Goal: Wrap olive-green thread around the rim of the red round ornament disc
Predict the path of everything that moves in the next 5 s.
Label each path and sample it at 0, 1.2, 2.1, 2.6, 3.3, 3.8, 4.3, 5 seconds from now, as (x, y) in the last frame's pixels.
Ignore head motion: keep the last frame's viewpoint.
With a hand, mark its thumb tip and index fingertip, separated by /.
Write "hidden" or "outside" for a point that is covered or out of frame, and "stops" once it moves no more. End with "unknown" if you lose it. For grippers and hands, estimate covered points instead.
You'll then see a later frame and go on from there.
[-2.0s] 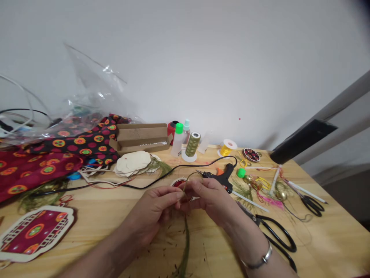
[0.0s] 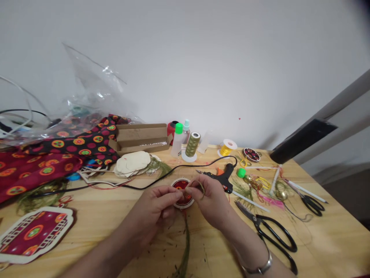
left hand: (185, 192)/(184, 200) (176, 190)/(181, 197) (188, 197)/(186, 178) (187, 198)/(193, 184) (186, 197)/(188, 201) (185, 197)/(185, 202) unknown
right hand: (188, 190)/(190, 193) (190, 188)/(192, 191) (187, 194)/(188, 197) (188, 195)/(187, 198) (186, 195)/(188, 199) (186, 196)/(187, 200) (186, 197)/(186, 201) (185, 199)/(187, 204)

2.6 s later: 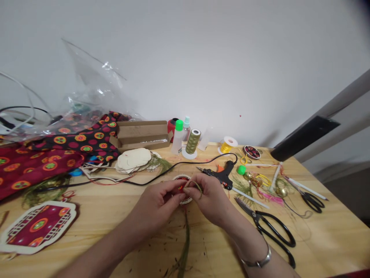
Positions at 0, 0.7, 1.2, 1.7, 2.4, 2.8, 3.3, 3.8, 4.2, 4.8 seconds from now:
left hand: (187, 193)/(193, 180) (186, 192)/(188, 196) (185, 193)/(185, 197) unknown
right hand: (188, 190)/(187, 194) (186, 190)/(188, 195) (186, 191)/(187, 196) (185, 192)/(186, 196) (185, 194)/(187, 199) (185, 193)/(186, 198) (183, 192)/(187, 199) (185, 195)/(187, 200) (184, 190)/(188, 197) (182, 185)/(190, 192)

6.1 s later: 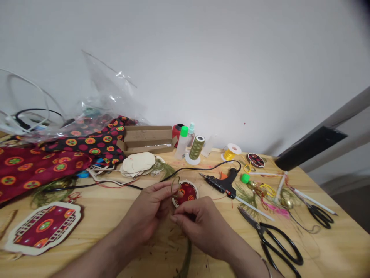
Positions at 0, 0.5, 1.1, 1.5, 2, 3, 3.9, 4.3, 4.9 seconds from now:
olive-green thread piece: (174, 191) (173, 193) (191, 185) (181, 181) (182, 181) (189, 181) (192, 182) (193, 184) (195, 186)
left hand: (181, 186)/(179, 193) (182, 189)/(178, 192) (188, 196)/(184, 202) (181, 188)/(174, 197) (183, 189)/(179, 196) (188, 194)/(189, 198) (188, 195)/(189, 200) (190, 195)/(192, 198) (192, 198)/(193, 200)
right hand: (177, 217)/(180, 234) (178, 216)/(186, 229) (198, 177)/(194, 184) (181, 195)/(181, 206) (187, 198)/(191, 204) (188, 187)/(186, 198) (189, 186)/(180, 193) (187, 193)/(187, 196) (187, 192)/(191, 198)

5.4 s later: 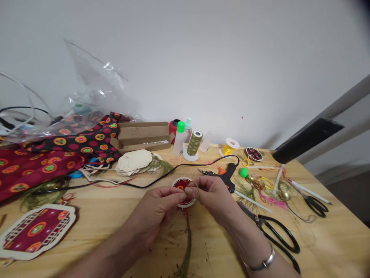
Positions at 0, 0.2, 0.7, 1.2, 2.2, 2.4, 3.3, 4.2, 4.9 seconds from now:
left hand: (189, 194)/(191, 197) (190, 195)/(192, 197) (191, 195)/(192, 200) (190, 194)/(192, 199) (189, 192)/(191, 199) (189, 193)/(191, 199) (187, 192)/(189, 199) (190, 193)/(191, 196) (182, 199)/(192, 200)
right hand: (186, 191)/(188, 194) (186, 191)/(190, 195) (188, 188)/(193, 192) (188, 188)/(193, 191) (192, 186)/(191, 190) (191, 187)/(191, 190) (187, 189)/(186, 196) (191, 187)/(190, 191) (195, 179)/(195, 184)

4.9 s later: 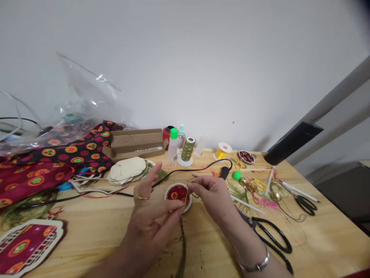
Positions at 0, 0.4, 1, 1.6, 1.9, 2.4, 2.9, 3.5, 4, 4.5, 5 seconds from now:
olive-green thread piece: (191, 189) (191, 194) (191, 191) (186, 194) (186, 193) (188, 197) (184, 201) (182, 198) (182, 197) (184, 194) (188, 192)
left hand: (175, 206)/(185, 207) (180, 214)/(192, 217) (183, 213)/(193, 221) (184, 200)/(183, 193) (179, 198)/(182, 205) (163, 186)/(164, 168) (179, 194)/(189, 195) (182, 201)/(184, 206) (181, 199)/(184, 203) (180, 200)/(184, 202) (182, 202)/(182, 207)
right hand: (188, 185)/(188, 190) (185, 187)/(186, 190) (183, 190)/(187, 198) (181, 194)/(186, 200) (184, 190)/(190, 197) (182, 196)/(188, 203) (179, 199)/(185, 208) (178, 198)/(180, 203) (178, 197)/(178, 200) (180, 190)/(180, 195) (184, 187)/(188, 199)

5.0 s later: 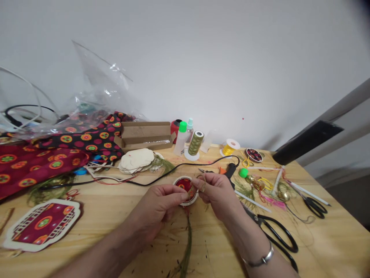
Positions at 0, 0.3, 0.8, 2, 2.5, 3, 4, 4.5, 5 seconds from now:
olive-green thread piece: (197, 184) (195, 185) (194, 186) (193, 187) (190, 185) (190, 190) (187, 190) (178, 189) (175, 193)
left hand: (190, 193)/(190, 198) (188, 191)/(189, 196) (188, 192)/(191, 196) (190, 194)/(189, 199) (189, 191)/(190, 196) (190, 193)/(191, 198) (186, 189)/(187, 191) (182, 184)/(185, 183) (179, 184)/(178, 188)
right hand: (193, 179)/(196, 190) (190, 183)/(187, 190) (187, 189)/(188, 190) (189, 185)/(191, 192) (189, 187)/(184, 190) (187, 191)/(188, 192) (189, 190)/(186, 194) (180, 201)/(177, 211) (178, 207)/(188, 224)

